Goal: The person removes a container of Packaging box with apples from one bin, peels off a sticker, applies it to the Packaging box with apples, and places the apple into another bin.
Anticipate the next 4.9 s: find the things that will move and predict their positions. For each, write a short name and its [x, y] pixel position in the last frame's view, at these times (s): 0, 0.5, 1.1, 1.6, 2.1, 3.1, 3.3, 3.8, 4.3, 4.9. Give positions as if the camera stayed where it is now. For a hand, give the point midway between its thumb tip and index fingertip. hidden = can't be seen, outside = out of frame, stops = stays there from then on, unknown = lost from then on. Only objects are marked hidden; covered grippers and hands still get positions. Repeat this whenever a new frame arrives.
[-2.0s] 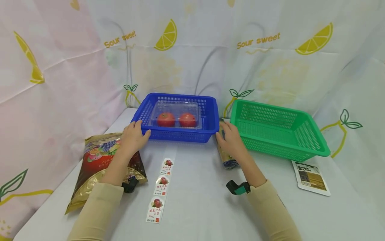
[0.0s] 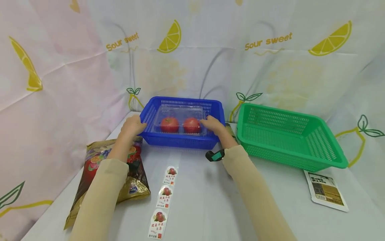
clear plastic box with two apples: [180, 120] [180, 121] [179, 120] [179, 120] [179, 117] [181, 110] [183, 109] [186, 107] [196, 109] [208, 115]
left hand: [139, 124] [137, 126] [136, 125] [136, 125] [135, 124] [139, 105] [137, 102] [151, 98] [162, 100] [175, 104]
right hand: [200, 120] [200, 121] [199, 120] [199, 120] [199, 119] [205, 109] [206, 109] [208, 106] [219, 107] [231, 109]

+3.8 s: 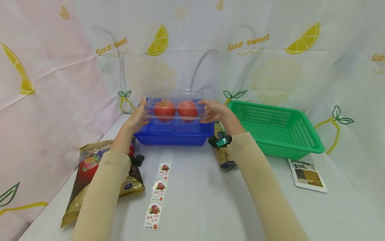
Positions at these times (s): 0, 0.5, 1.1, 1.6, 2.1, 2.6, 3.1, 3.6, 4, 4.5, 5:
clear plastic box with two apples: [175, 106] [184, 107] [196, 112] [204, 117] [211, 127] [215, 141] [218, 160] [220, 174] [220, 179] stops
left hand: [142, 98] [152, 100] [164, 104] [171, 110] [177, 119] [179, 132] [181, 151] [181, 164] [181, 170] [179, 175] [182, 176]
right hand: [196, 105] [206, 105] [217, 106] [229, 113] [238, 125] [245, 141] [249, 162] [252, 177] [251, 183] stops

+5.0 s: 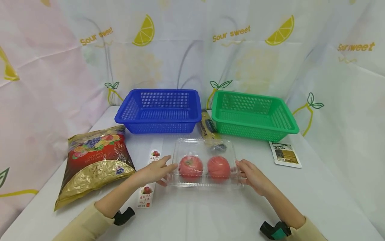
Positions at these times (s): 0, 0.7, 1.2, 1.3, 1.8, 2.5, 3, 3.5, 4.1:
white sticker backing strip: [150, 174] [150, 174] [150, 174] [150, 174] [150, 175] [147, 175] [147, 173] [148, 174] [152, 166]
apple label sticker: [155, 157] [155, 157] [155, 157] [155, 157] [155, 157] [156, 156] [157, 153] [160, 150] [167, 142]
left hand: [170, 161] [143, 162] [151, 163] [152, 163] [150, 165] [147, 166] [148, 160] [153, 156] [160, 154]
right hand: [233, 166] [240, 153] [230, 146] [225, 145] [183, 152] [164, 165] [161, 165] [164, 160] [166, 154]

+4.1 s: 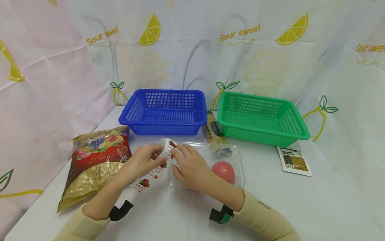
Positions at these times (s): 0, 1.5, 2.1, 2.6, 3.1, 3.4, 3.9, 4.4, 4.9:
apple label sticker: [170, 147] [179, 157] [182, 156] [185, 155] [186, 163] [185, 165] [185, 166] stops
left hand: [162, 158] [173, 164] [169, 164] [167, 163] [158, 158] [153, 153] [149, 157] [159, 160] [178, 166]
right hand: [169, 159] [179, 169] [187, 166] [189, 164] [188, 163] [191, 164] [194, 165] [194, 165] [194, 168]

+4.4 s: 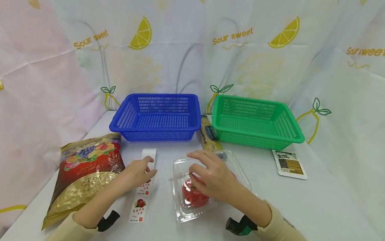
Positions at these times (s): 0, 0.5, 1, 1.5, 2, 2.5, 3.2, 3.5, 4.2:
apple label sticker: [179, 177] [180, 178] [180, 179] [183, 184] [185, 192] [185, 192] [195, 173] [202, 166] [213, 155]
left hand: [152, 168] [172, 174] [172, 172] [184, 181] [194, 208] [188, 199] [184, 194] [183, 191] [182, 188]
right hand: [188, 174] [188, 177] [188, 181] [191, 179] [191, 182] [192, 184] [204, 173] [209, 165] [214, 160]

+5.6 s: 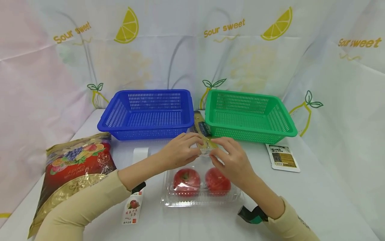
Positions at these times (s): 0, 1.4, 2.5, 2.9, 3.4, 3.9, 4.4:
apple label sticker: [205, 151] [203, 160] [202, 167] stops
left hand: [196, 155] [195, 161] [195, 168] [195, 169] [194, 167] [195, 170] [192, 182]
right hand: [208, 155] [205, 170] [204, 178] [206, 177] [205, 178] [201, 177] [204, 183]

